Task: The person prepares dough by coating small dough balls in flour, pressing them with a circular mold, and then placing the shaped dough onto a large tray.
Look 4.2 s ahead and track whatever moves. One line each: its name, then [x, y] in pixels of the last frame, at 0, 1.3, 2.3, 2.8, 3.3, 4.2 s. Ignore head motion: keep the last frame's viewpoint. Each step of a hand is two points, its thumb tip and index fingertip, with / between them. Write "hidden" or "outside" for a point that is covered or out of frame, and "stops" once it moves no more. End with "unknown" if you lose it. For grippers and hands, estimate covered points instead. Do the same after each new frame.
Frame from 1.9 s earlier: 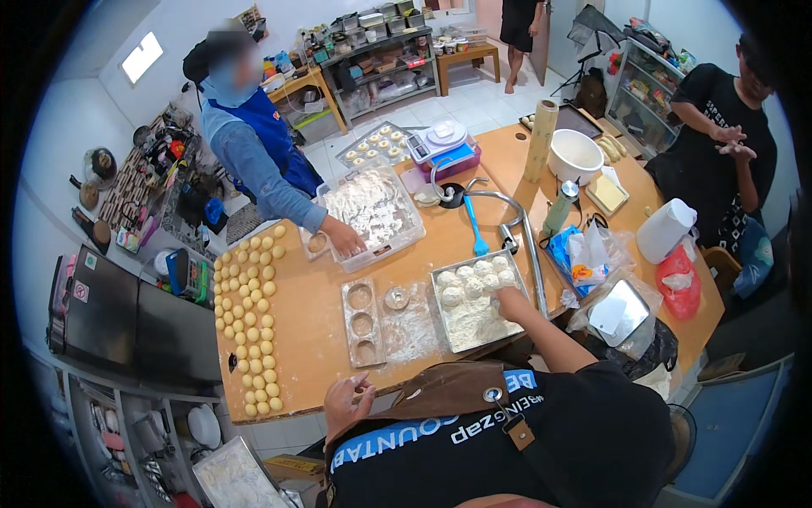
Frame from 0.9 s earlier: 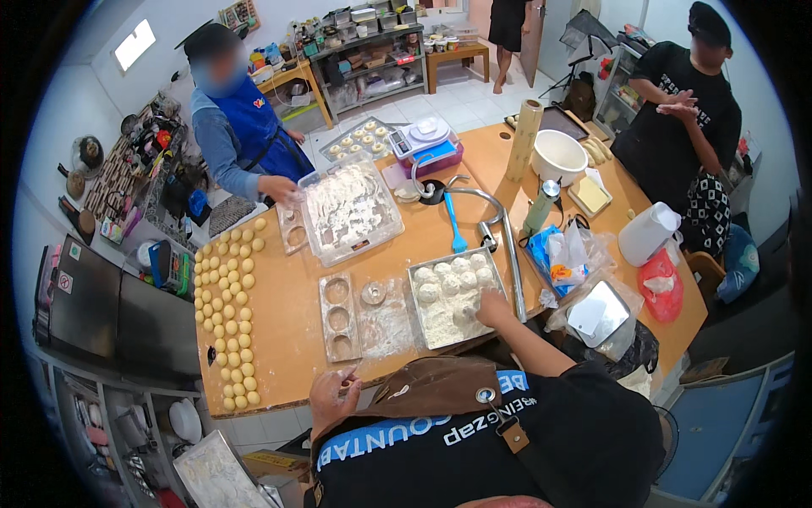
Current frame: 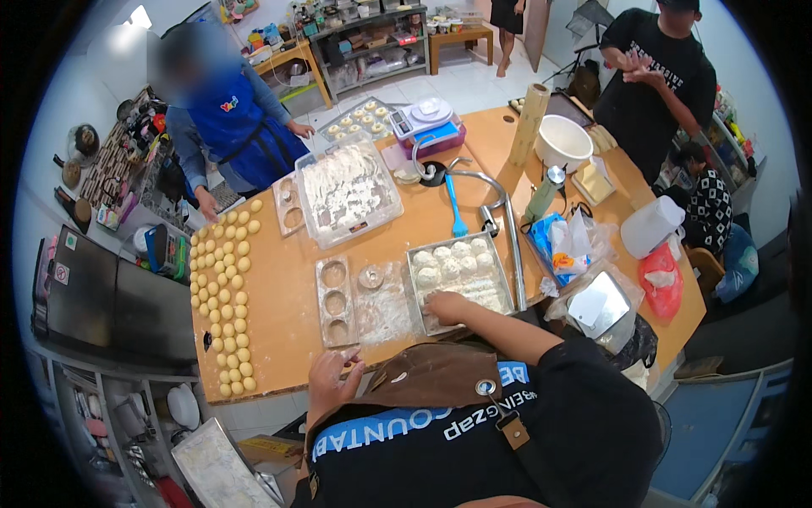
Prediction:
left hand: [360, 365]/[355, 352] [357, 368]/[354, 353] [361, 367]/[357, 353] [363, 372]/[359, 360] [358, 375]/[353, 364] [317, 382]/[312, 371]
right hand: [439, 317]/[431, 311] [481, 299]/[481, 287] [479, 309]/[474, 305] [484, 307]/[482, 299] [487, 302]/[483, 295] [444, 308]/[437, 295]

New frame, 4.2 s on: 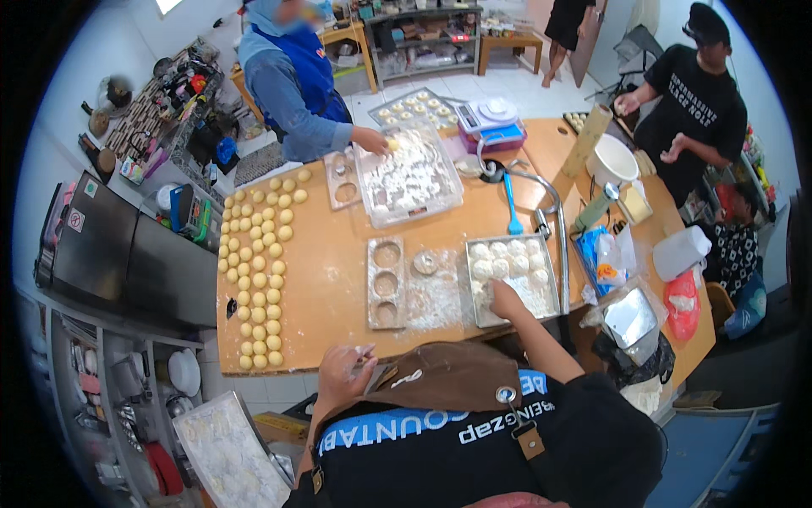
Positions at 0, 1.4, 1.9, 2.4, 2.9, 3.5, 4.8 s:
small dough ball: [246, 362] [246, 362] [251, 361] [240, 359] [454, 276] [514, 300] [512, 286]
left hand: [373, 361]/[370, 349] [276, 399]/[265, 384] [255, 404]/[248, 395] [262, 406]/[255, 397] [293, 352]/[291, 338] [398, 347]/[401, 330] [444, 336]/[447, 318]
right hand: [491, 302]/[486, 289] [280, 332]/[276, 325] [262, 366]/[256, 369] [257, 372]/[240, 367] [449, 291]/[450, 268] [484, 314]/[477, 299] [516, 299]/[508, 286]

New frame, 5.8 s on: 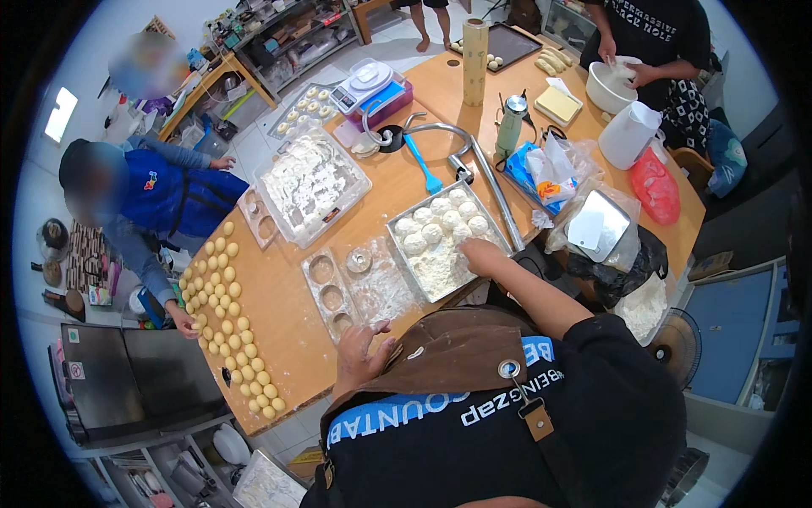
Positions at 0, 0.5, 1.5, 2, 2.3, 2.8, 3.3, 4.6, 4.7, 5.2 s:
small dough ball: [254, 405] [254, 405] [254, 405] [254, 405] [261, 402] [249, 392] [409, 261] [449, 248] [452, 242] [444, 253]
left hand: [391, 339]/[384, 324] [390, 347]/[385, 331] [305, 413]/[294, 403] [293, 462]/[282, 455] [296, 465]/[286, 461] [288, 458]/[278, 452] [288, 412]/[280, 401] [362, 371]/[352, 354] [362, 369]/[352, 353] [366, 365]/[355, 348]
right hand: [473, 260]/[463, 253] [472, 255]/[463, 240] [399, 262]/[384, 246] [273, 400]/[264, 402] [270, 399]/[265, 399] [265, 394]/[252, 391] [417, 267]/[409, 247] [461, 239]/[452, 233] [462, 238]/[452, 231] [454, 261]/[440, 254]

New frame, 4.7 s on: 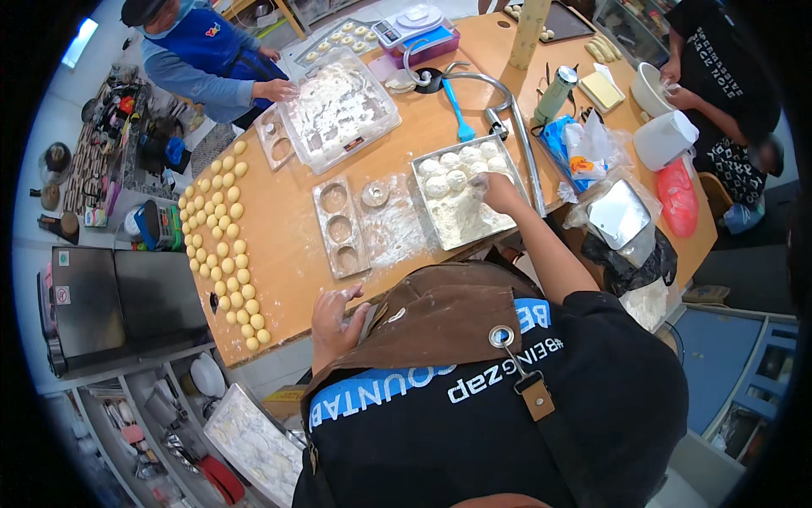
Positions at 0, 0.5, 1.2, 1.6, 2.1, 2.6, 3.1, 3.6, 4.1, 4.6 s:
small dough ball: [473, 194] [462, 205] [453, 189] [461, 199] [471, 185] hidden hidden hidden hidden hidden
small dough ball: [219, 288] [219, 288] [219, 288] [219, 288] [219, 288] [219, 288] [219, 288] [220, 289] [225, 283] [297, 242]
left hand: [364, 307]/[356, 289] [368, 304]/[359, 284] [391, 288]/[386, 269] [400, 280]/[397, 259] [361, 294]/[354, 277] [270, 348]/[259, 335] [257, 383]/[246, 372] [252, 385]/[242, 371] [251, 386]/[243, 373] [244, 361]/[234, 346]
right hand: [484, 193]/[475, 184] [471, 215]/[458, 205] [452, 205]/[449, 201] [455, 229]/[449, 227] [475, 194]/[465, 189] [384, 227]/[376, 210] [248, 316]/[242, 320] [233, 290]/[224, 292] [236, 283]/[225, 284] [308, 252]/[294, 235]

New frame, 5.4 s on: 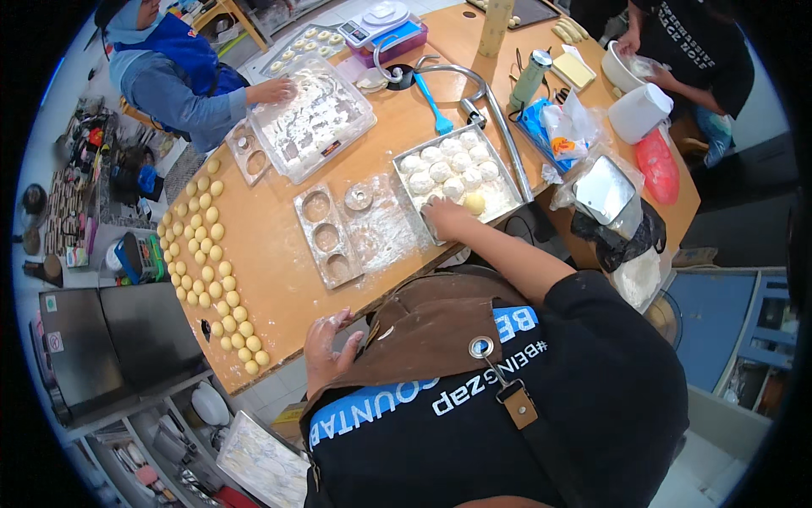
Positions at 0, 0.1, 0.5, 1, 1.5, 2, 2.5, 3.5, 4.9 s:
small dough ball: [473, 202] [473, 202] [467, 199] [477, 200] [491, 189] [499, 185] stops
left hand: [357, 335]/[344, 313] [364, 333]/[349, 313] [365, 331]/[351, 312] [374, 319]/[363, 298] [382, 327]/[371, 309] [384, 323]/[373, 304] [385, 315]/[372, 295] [284, 377]/[269, 361] [248, 403]/[239, 395]
right hand: [438, 225]/[430, 213] [438, 227]/[430, 216] [467, 206]/[460, 203] [477, 214]/[472, 206] [497, 203]/[486, 195] [488, 213]/[482, 211] [471, 212]/[466, 208] [484, 177]/[478, 170] [238, 318]/[231, 316]

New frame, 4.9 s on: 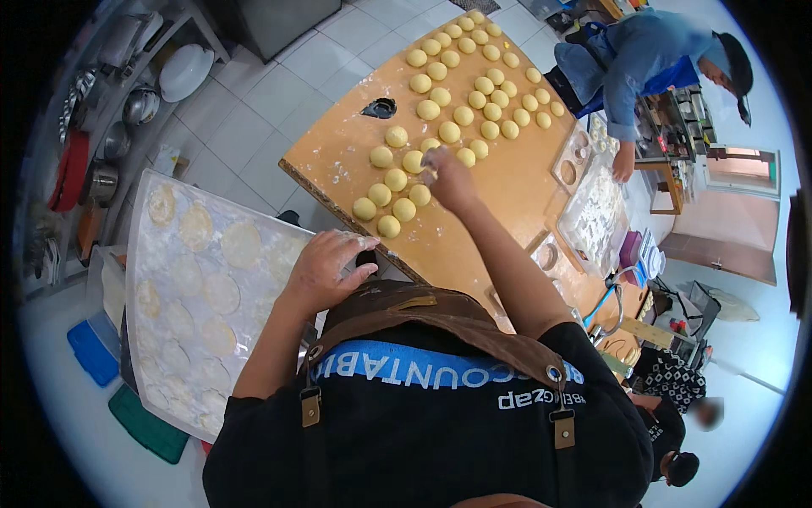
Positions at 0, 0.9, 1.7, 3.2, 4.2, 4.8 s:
small dough ball: [430, 147] [423, 154] [540, 357] [550, 348] [544, 356] [544, 356]
left hand: [371, 270]/[371, 246] [362, 259]/[367, 239] [466, 309]/[483, 294] [516, 356]/[528, 343] [521, 368]/[533, 357] [506, 373]/[517, 362]
right hand: [428, 177]/[426, 165] [421, 176]/[422, 148] [541, 361]/[546, 353] [546, 350]/[548, 343] [531, 348]/[531, 339] [532, 345]/[530, 338]

